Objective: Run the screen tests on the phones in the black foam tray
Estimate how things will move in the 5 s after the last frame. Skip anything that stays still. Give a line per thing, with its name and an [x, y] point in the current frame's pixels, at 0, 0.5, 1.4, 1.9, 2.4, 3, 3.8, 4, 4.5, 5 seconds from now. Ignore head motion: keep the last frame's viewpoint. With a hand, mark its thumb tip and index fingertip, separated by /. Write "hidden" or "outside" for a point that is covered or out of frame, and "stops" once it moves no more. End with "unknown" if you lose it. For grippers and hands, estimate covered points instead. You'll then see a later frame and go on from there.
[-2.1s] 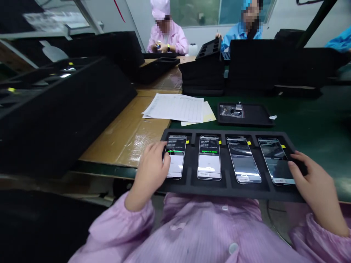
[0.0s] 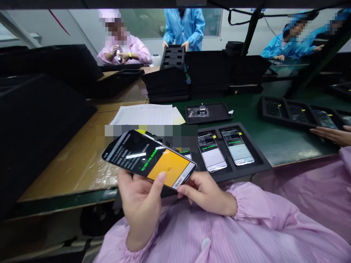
smartphone with yellow tab: [149, 161] [133, 157] [151, 165] stops
smartphone with yellow tab: [183, 150] [183, 150] [184, 155] [174, 142] [169, 142] [185, 157] stops
smartphone with yellow tab: [211, 151] [211, 151] [211, 151] [211, 151] [211, 151] [211, 151] [216, 146] [218, 137] [207, 145] [211, 152]
small metal test plug: [184, 186] [189, 181] [218, 160] [193, 170] [199, 168] [240, 145] [241, 184] [231, 166] [256, 148] [273, 145]
left hand: [161, 168]/[137, 153] [145, 164]/[129, 155] [185, 158]/[179, 146] [184, 152]/[168, 144] [187, 158]/[168, 149] [187, 160]/[181, 142] [221, 146]/[213, 139] [225, 144]/[210, 132] [214, 145]/[204, 134] [251, 157]/[235, 137]
right hand: [176, 189]/[179, 191] [194, 181]/[200, 193] [219, 158]/[225, 163] [190, 172]/[193, 177] [194, 173]/[198, 177] [245, 142]/[242, 151] [236, 174]/[237, 178] [230, 167]/[223, 170] [260, 145]/[254, 154] [277, 143]/[276, 151]

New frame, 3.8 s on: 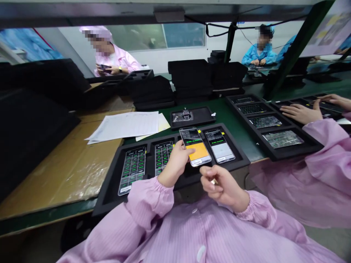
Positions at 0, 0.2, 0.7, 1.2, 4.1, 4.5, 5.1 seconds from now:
smartphone with yellow tab: [195, 147] [191, 138] [185, 147] [192, 154] stops
small metal test plug: [213, 181] [204, 165] [228, 145] [246, 142] hidden hidden hidden
left hand: [199, 147]/[193, 141] [197, 144]/[185, 133] [191, 146]/[183, 137] [230, 156]/[215, 138] [119, 155]/[117, 151] [137, 158]/[120, 149] [141, 162]/[117, 149]
right hand: [207, 172]/[212, 176] [200, 165]/[199, 169] [229, 143]/[228, 152] [248, 140]/[250, 147] [229, 139]/[222, 140] stops

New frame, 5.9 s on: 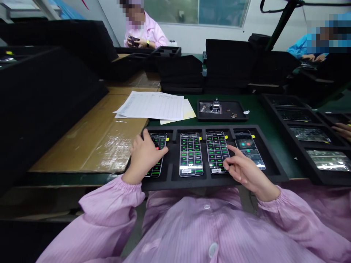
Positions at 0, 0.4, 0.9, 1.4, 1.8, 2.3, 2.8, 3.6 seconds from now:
left hand: [164, 146]/[144, 129] [202, 145]/[198, 120] [197, 147]/[202, 130] [196, 146]/[202, 131] [172, 129]/[170, 110] [152, 161]/[157, 150] [152, 168]/[159, 156] [154, 164]/[155, 145]
right hand: [227, 158]/[225, 146] [226, 158]/[224, 146] [228, 156]/[229, 143] [255, 153]/[248, 143] [218, 155]/[207, 147] [210, 161]/[198, 151] [208, 164]/[197, 155] [270, 156]/[262, 150]

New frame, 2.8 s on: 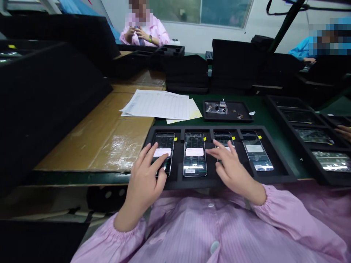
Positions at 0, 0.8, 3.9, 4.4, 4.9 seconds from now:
left hand: [163, 166]/[169, 155] [165, 163]/[167, 143] unknown
right hand: [218, 163]/[207, 154] [278, 156]/[270, 150] unknown

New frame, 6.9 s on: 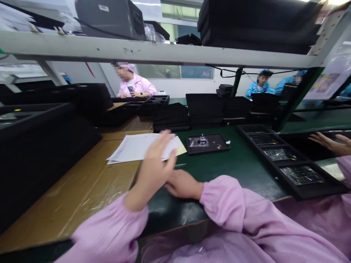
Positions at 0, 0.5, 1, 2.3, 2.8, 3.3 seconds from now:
stack of black foam trays: [41, 157] [41, 157] [41, 157] outside outside outside
left hand: [174, 147]/[174, 135] [201, 141]/[204, 134] [201, 140]/[204, 126] outside outside unknown
right hand: [170, 182]/[171, 179] [338, 131]/[308, 138] [174, 180]/[178, 180] outside outside outside

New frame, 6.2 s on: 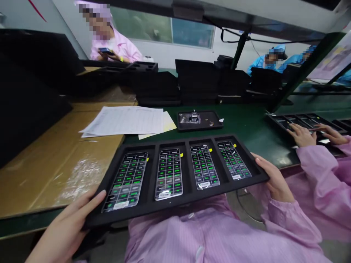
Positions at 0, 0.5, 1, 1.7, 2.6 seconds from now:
right hand: [254, 158]/[248, 153] [245, 154]/[236, 148] [219, 161]/[210, 155] [182, 170]/[173, 162] [212, 165]/[204, 159]

